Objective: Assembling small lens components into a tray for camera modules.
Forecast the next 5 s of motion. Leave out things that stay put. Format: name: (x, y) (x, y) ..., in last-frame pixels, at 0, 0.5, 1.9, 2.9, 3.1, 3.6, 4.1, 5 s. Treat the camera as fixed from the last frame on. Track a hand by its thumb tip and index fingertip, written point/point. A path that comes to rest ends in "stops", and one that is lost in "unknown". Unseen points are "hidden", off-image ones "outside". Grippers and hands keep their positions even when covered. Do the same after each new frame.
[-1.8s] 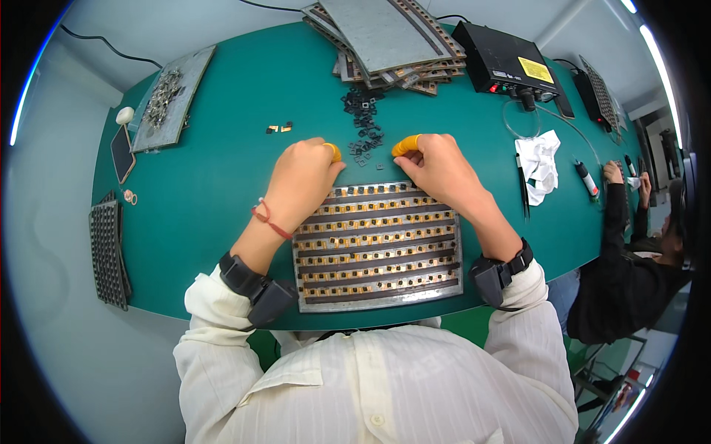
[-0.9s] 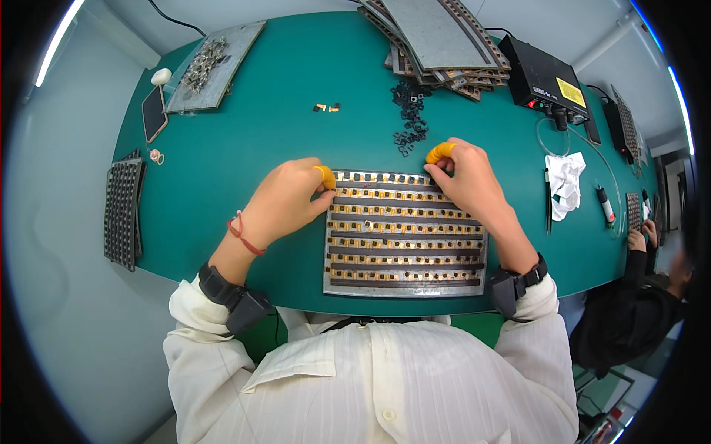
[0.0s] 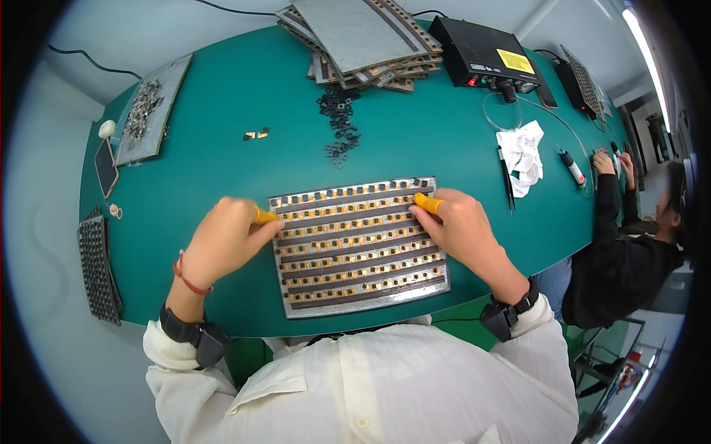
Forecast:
left hand: (276, 224)/(257, 226) (335, 167)/(327, 158) (287, 197)/(282, 188) (293, 223)/(271, 224) (307, 179)/(298, 166) (323, 161)/(311, 158) (314, 168)/(307, 162) (308, 240)/(281, 240)
right hand: (417, 211)/(428, 208) (404, 179)/(413, 172) (352, 173)/(356, 163) (409, 210)/(418, 204) (408, 215)/(430, 218) (381, 166)/(387, 156) (346, 156)/(354, 148) (399, 205)/(404, 196)

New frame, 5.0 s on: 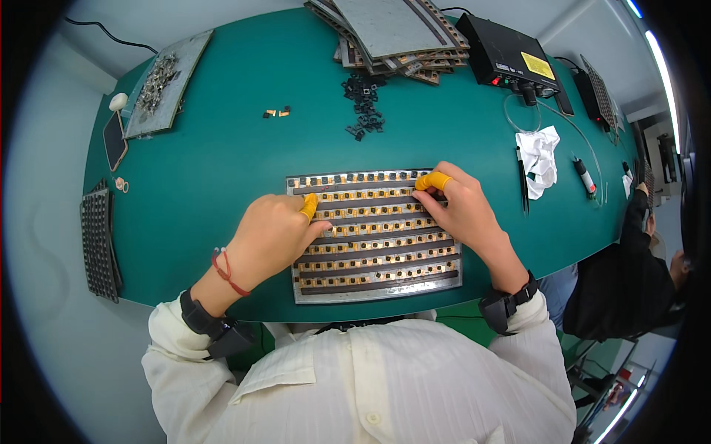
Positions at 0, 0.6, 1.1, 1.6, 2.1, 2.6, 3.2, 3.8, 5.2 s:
right hand: (419, 196)/(425, 188) (409, 205)/(431, 205) (432, 195)/(444, 189) (438, 188)/(443, 174) (435, 182)/(441, 178) (425, 190)/(429, 185) (425, 193)/(428, 186) (439, 184)/(439, 175) (370, 147)/(373, 138)

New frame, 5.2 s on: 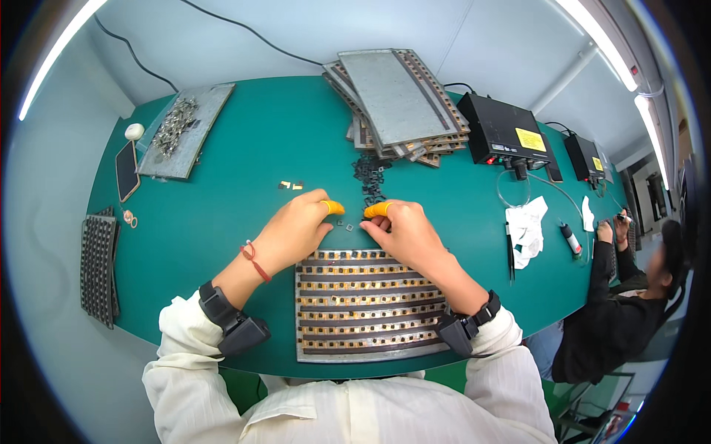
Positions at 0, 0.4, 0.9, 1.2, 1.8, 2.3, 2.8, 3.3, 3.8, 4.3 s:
small black square lens holder: (349, 228) (349, 228) (349, 228) (349, 228) (349, 228) (349, 228) (349, 228) (340, 231) (332, 231) (344, 272)
left hand: (330, 225)/(336, 210) (333, 228)/(334, 218) (329, 239)/(324, 231) (330, 275)/(325, 268) (337, 294)/(312, 294) (347, 231)/(337, 217) (327, 224)/(324, 217) (335, 231)/(332, 223) (327, 232)/(324, 225) (341, 276)/(337, 270)
right hand: (370, 224)/(373, 216) (376, 232)/(376, 220) (366, 231)/(371, 223) (371, 234)/(374, 225) (402, 273)/(407, 267) (396, 284)/(418, 288) (366, 222)/(368, 213) (371, 231)/(375, 225) (392, 275)/(399, 270) (386, 283)/(405, 284)

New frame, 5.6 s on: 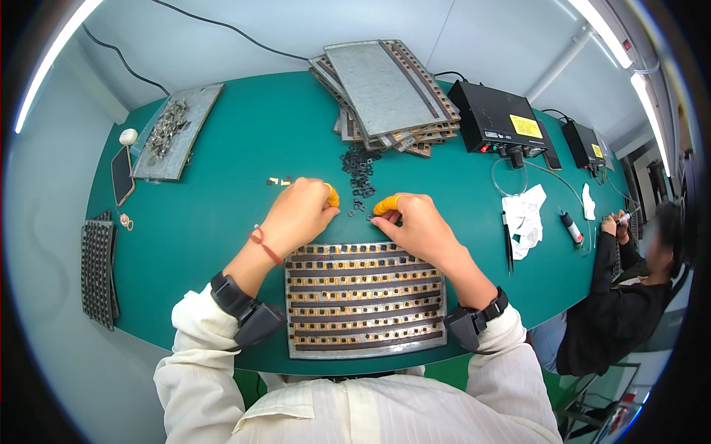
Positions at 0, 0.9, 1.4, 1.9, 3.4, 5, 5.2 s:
left hand: (337, 208)/(329, 202) (346, 271)/(335, 266) (349, 267)/(334, 258) (344, 220)/(334, 216) (355, 266)/(338, 258) (327, 222)/(324, 215) (302, 257)/(299, 248)
right hand: (378, 221)/(381, 213) (378, 257)/(383, 251) (369, 281)/(388, 282) (373, 215)/(381, 211) (363, 284)/(378, 284) (367, 228)/(371, 220) (378, 234)/(381, 224)

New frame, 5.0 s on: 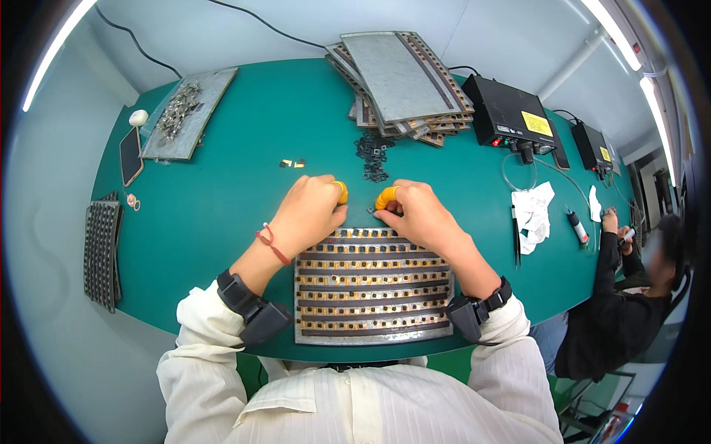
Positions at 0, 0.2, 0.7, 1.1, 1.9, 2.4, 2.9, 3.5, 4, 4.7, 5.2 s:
small black square lens holder: (370, 210) (370, 210) (370, 210) (370, 210) (340, 207) (322, 205) (315, 223) (313, 264) hidden hidden hidden
left hand: (341, 207)/(337, 200) (315, 240)/(312, 232) (302, 273)/(294, 271) (309, 291)/(283, 292) (351, 208)/(343, 202) (318, 207)/(313, 201) (310, 224)/(306, 217) (312, 273)/(307, 266) (323, 265)/(299, 256) (354, 205)/(341, 204) (342, 206)/(337, 195)
right hand: (380, 214)/(385, 207) (391, 221)/(394, 211) (453, 264)/(457, 257) (444, 269)/(449, 261) (409, 193)/(413, 186) (403, 197)/(406, 193) (394, 202)/(397, 192) (444, 248)/(448, 242) (433, 275)/(446, 280) (393, 199)/(406, 190) (396, 201)/(403, 195)

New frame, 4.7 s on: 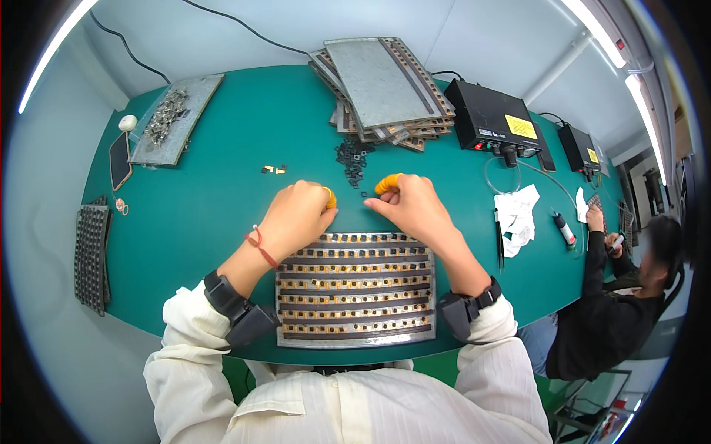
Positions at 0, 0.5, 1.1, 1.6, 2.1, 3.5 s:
pile of small black lens holders: (353, 159) (353, 159) (353, 159) (353, 159) (353, 159) (352, 199)
small black square lens holder: (363, 194) (369, 204) (365, 207) (382, 226) (402, 270) hidden
left hand: (333, 209)/(320, 208) (321, 211)/(316, 200) (317, 207)/(312, 202) (303, 270)/(301, 263) (304, 283)/(294, 280) (311, 199)/(319, 195)
right hand: (371, 203)/(385, 194) (375, 205)/(382, 199) (369, 211)/(375, 205) (389, 231)/(394, 224) (408, 275)/(412, 266) (389, 211)/(395, 205)

